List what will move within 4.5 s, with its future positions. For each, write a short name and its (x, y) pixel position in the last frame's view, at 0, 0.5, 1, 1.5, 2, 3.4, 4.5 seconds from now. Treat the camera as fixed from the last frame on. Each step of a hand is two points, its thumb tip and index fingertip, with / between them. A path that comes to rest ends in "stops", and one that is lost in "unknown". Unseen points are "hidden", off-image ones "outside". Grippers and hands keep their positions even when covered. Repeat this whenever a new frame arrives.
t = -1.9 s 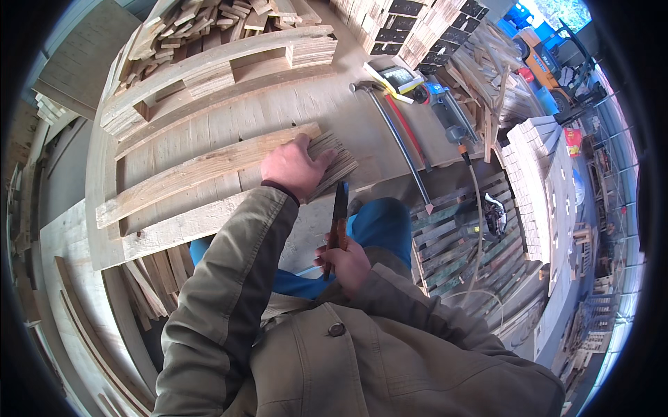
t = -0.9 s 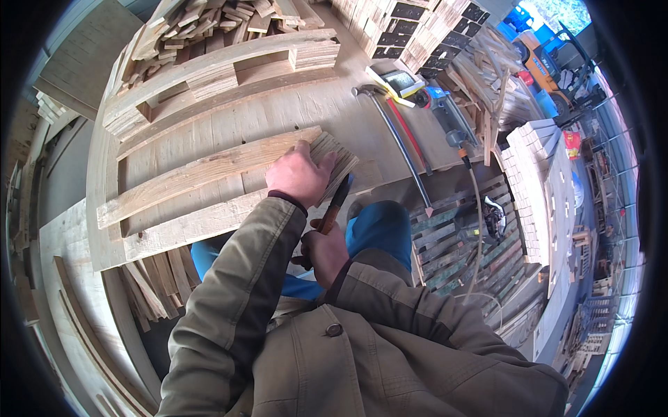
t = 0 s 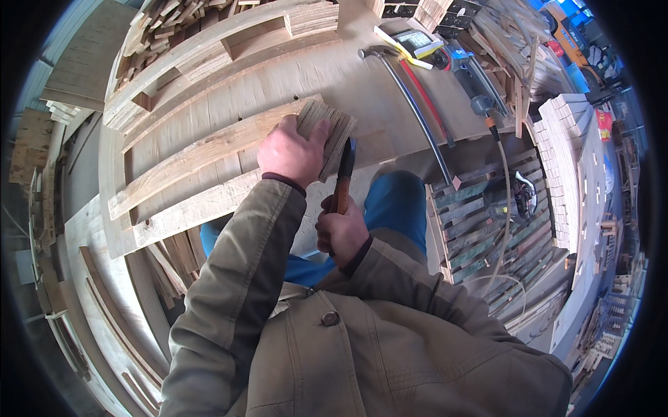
layered plywood block: (323, 136) (318, 136) (317, 134) (318, 134) (317, 134) (329, 145) (317, 148)
orange-handled pliers: (342, 186) (342, 181) (335, 172) (334, 173) (335, 175) (372, 215) (379, 208)
left hand: (325, 123)/(298, 129) (323, 123)/(293, 127) (332, 174)/(281, 113) (324, 175)/(292, 106) (321, 172)/(293, 107) (317, 181)/(317, 114) (277, 155)/(315, 111)
right hand: (318, 222)/(324, 204) (320, 219)/(325, 202) (313, 213)/(322, 199) (311, 214)/(319, 203) (316, 221)/(321, 204) (380, 243)/(376, 216) (376, 242)/(369, 223)

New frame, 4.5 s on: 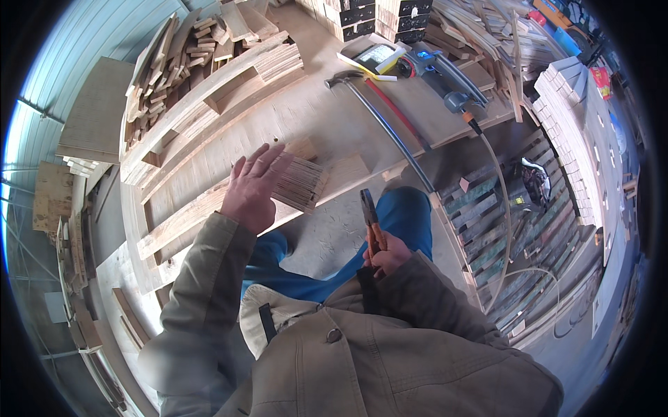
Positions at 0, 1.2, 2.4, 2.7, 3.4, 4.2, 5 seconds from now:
layered plywood block: (295, 182) (284, 177) (272, 172) (274, 174) (279, 178) (275, 183) (286, 183)
orange-handled pliers: (373, 226) (374, 227) (373, 225) (374, 224) (372, 225) (372, 231) (349, 240)
left hand: (263, 194)/(287, 151) (284, 211)/(267, 150) (271, 200)/(253, 152) (270, 200)/(261, 160) (294, 213)/(257, 169) (282, 214)/(259, 154) (291, 210)/(271, 153)

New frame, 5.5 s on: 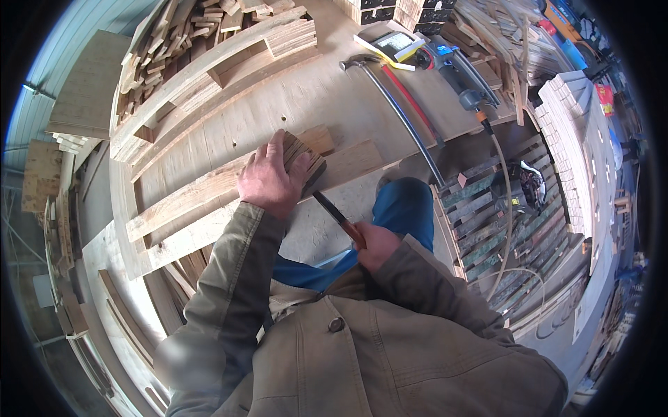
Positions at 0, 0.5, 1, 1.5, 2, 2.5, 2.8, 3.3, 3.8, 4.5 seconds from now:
orange-handled pliers: (345, 224) (346, 222) (348, 218) (348, 216) (348, 217) (348, 217) (349, 216) (348, 221) (349, 225) (335, 237)
left hand: (302, 157)/(278, 133) (302, 158)/(280, 133) (305, 158)/(281, 134) (306, 157)/(282, 133) (306, 157)/(282, 134) (306, 157)/(282, 134) (306, 158)/(282, 134) (310, 162)/(282, 133) (310, 170)/(281, 132) (309, 168)/(283, 132)
right hand: (361, 247)/(354, 234) (363, 247)/(356, 232) (365, 243)/(360, 228) (364, 245)/(363, 230) (364, 245)/(364, 232) (363, 245)/(362, 229) (363, 245)/(362, 228) (357, 250)/(358, 242) (357, 255)/(358, 245) (328, 267)/(330, 259)

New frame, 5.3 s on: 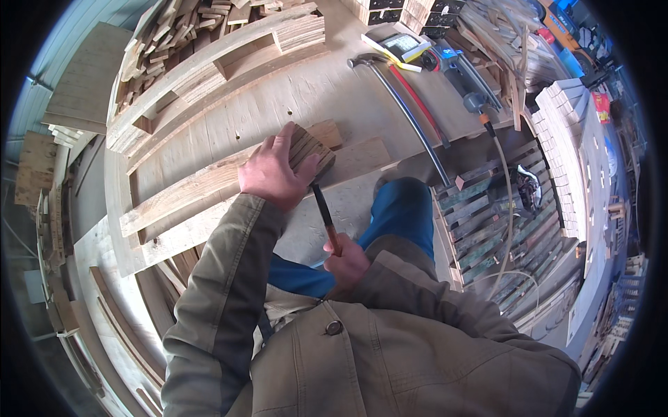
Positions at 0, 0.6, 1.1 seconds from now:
orange-handled pliers: (329, 226) (343, 218) (335, 224)
right hand: (325, 260)/(327, 248) (351, 251)/(351, 238) (331, 258)/(334, 249)

